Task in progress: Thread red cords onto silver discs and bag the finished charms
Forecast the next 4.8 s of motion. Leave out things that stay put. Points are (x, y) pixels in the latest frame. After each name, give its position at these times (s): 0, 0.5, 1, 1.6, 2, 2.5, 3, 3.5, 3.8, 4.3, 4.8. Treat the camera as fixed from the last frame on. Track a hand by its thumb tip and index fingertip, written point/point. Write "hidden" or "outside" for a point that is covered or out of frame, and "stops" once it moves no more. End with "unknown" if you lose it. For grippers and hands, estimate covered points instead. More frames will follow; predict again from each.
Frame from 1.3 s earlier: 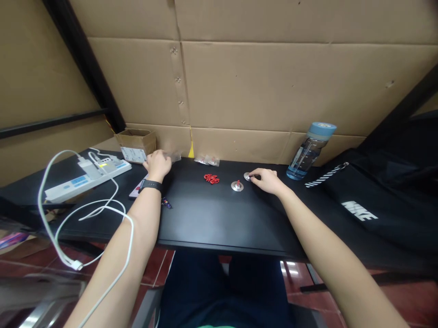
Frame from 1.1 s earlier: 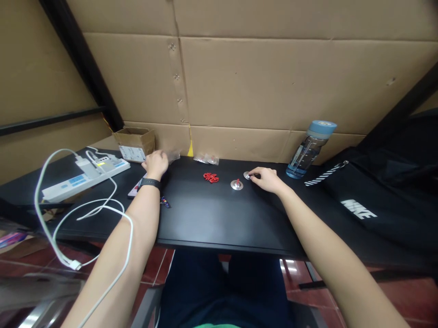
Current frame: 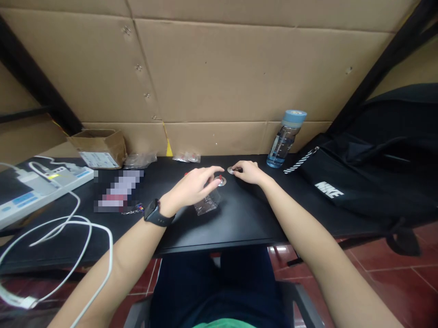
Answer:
silver disc with red cord: (220, 181) (221, 180) (219, 176) (209, 164) (204, 159) (216, 165) (214, 164) (215, 165) (207, 172) (212, 170) (218, 173)
silver disc with red cord: (231, 169) (231, 170) (227, 165) (223, 158) (219, 157) (219, 164) (217, 166) (212, 183) (212, 183) (213, 184) (229, 175)
left hand: (221, 182)/(226, 172) (216, 172)/(227, 176) (213, 171)/(222, 175) (207, 162)/(208, 160) (204, 157)/(201, 154) (214, 163)/(213, 160) (215, 167)/(207, 161) (215, 168)/(211, 165) (206, 167)/(205, 164) (214, 167)/(213, 163) (216, 173)/(219, 171)
right hand: (234, 172)/(230, 171) (237, 169)/(229, 170) (235, 167)/(226, 165) (227, 161)/(224, 157) (221, 163)/(222, 158) (217, 166)/(221, 162) (218, 165)/(225, 160) (223, 162)/(223, 160) (223, 178)/(214, 182) (216, 181)/(213, 181) (231, 175)/(230, 172)

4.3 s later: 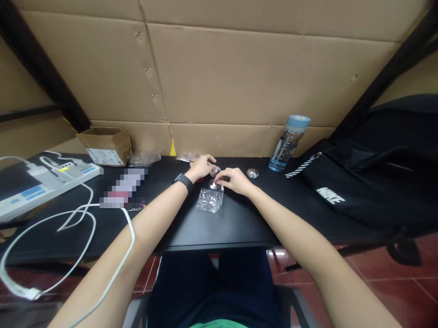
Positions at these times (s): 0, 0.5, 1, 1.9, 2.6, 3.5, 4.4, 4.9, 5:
silver disc with red cord: (214, 171) (220, 174) (219, 174) (224, 170) (228, 157) (227, 162) (229, 188) stops
silver disc with red cord: (214, 185) (230, 177) (229, 176) (231, 167) (230, 157) (228, 162) (229, 188) stops
small clear plastic bag: (210, 200) (210, 200) (210, 200) (210, 200) (210, 200) (210, 200) (218, 196) stops
left hand: (215, 168)/(215, 163) (218, 174)/(221, 172) (219, 171)/(220, 176) (223, 167)/(225, 170) (226, 157)/(226, 158) (219, 162)/(221, 156) (213, 202)/(216, 196) stops
right hand: (218, 182)/(215, 181) (233, 176)/(231, 173) (230, 176)/(229, 176) (232, 165)/(232, 166) (231, 156)/(233, 156) (225, 169)/(226, 156) (233, 195)/(227, 191) stops

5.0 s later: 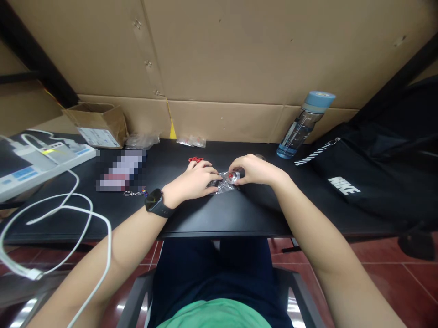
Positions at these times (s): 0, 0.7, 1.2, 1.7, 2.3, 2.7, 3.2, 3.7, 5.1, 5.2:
silver disc with red cord: (233, 177) (228, 181) (226, 181) (223, 182) (221, 181) (217, 182) (214, 182) (208, 186) (214, 183) (214, 183)
silver disc with red cord: (233, 177) (228, 181) (226, 181) (223, 182) (221, 181) (217, 182) (214, 182) (208, 186) (214, 183) (214, 183)
small clear plastic bag: (223, 183) (223, 184) (222, 184) (219, 184) (218, 182) (218, 182) (216, 181) (209, 183) (215, 183) (215, 183)
left hand: (217, 188)/(223, 182) (213, 188)/(221, 181) (212, 188)/(220, 181) (209, 188)/(219, 179) (207, 188)/(220, 179) (211, 185)/(220, 179) (210, 183)/(214, 176) (214, 175)/(213, 163) (200, 174)/(210, 180) (197, 172)/(209, 181)
right hand: (238, 182)/(229, 178) (236, 185)/(227, 178) (235, 184)/(228, 173) (232, 183)/(231, 173) (228, 182)/(230, 175) (223, 181)/(228, 174) (215, 178)/(221, 174) (231, 160)/(231, 156) (226, 177)/(221, 179) (226, 178)/(220, 180)

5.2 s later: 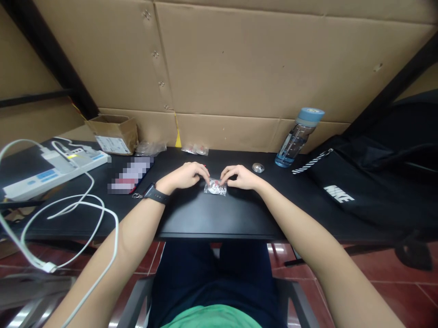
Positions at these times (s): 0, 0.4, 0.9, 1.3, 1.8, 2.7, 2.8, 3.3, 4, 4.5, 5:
silver disc with red cord: (215, 188) (216, 187) (218, 182) (224, 182) (228, 163) hidden hidden hidden hidden hidden hidden
silver disc with red cord: (215, 188) (216, 187) (218, 182) (224, 182) (228, 163) hidden hidden hidden hidden hidden hidden
small clear plastic bag: (216, 188) (217, 187) (218, 182) (224, 182) (226, 162) (209, 150) stops
left hand: (200, 178)/(210, 186) (216, 186)/(208, 184) (210, 187)/(205, 174) (212, 181)/(210, 173) (208, 180)/(209, 174) (209, 180)/(209, 175) (208, 180)/(208, 175) (194, 173)/(198, 165) (199, 175)/(201, 171) (202, 175)/(201, 173) (206, 177)/(206, 176)
right hand: (226, 184)/(220, 186) (216, 190)/(223, 188) (222, 190)/(228, 187) (228, 189)/(226, 181) (228, 166)/(223, 164) (214, 155)/(212, 150) (215, 156)/(213, 150) (260, 169)/(251, 160) (258, 171)/(254, 165) stops

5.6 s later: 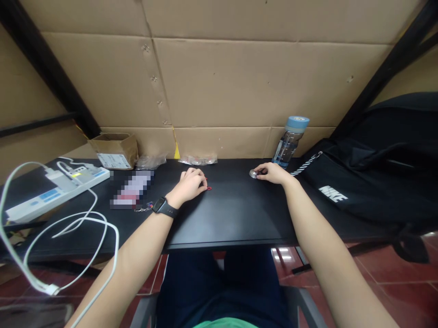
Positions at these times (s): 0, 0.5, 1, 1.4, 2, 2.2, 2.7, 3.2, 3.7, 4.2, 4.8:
plain silver disc: (253, 173) (255, 174) (255, 173) (247, 169) (230, 177) (227, 179) (225, 178) (223, 180) (224, 180) (223, 180) (218, 179)
short red cord: (208, 189) (209, 186) (208, 181) (211, 181) (220, 183) (220, 182) (217, 179) (219, 183) stops
left hand: (206, 186)/(204, 187) (205, 183)/(204, 186) (204, 179)/(204, 180) (208, 180)/(206, 182) (221, 186)/(216, 186) (219, 184)/(217, 183) (217, 180)/(219, 178) (219, 185)/(219, 184) (221, 185)/(220, 185) stops
right hand: (258, 177)/(253, 172) (257, 179)/(257, 174) (258, 177)/(256, 172) (249, 174)/(249, 166) (234, 186)/(226, 172) (231, 188)/(222, 173) (227, 189)/(220, 172) (227, 190)/(219, 174) (227, 192)/(220, 175) (226, 193)/(221, 176) (222, 194)/(221, 178)

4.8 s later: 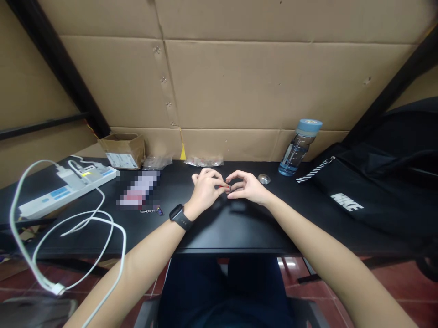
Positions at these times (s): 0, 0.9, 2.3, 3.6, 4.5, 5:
right hand: (229, 199)/(228, 182) (226, 200)/(226, 183) (225, 198)/(224, 182) (227, 185)/(226, 179) (230, 196)/(227, 177) (226, 194)/(227, 180)

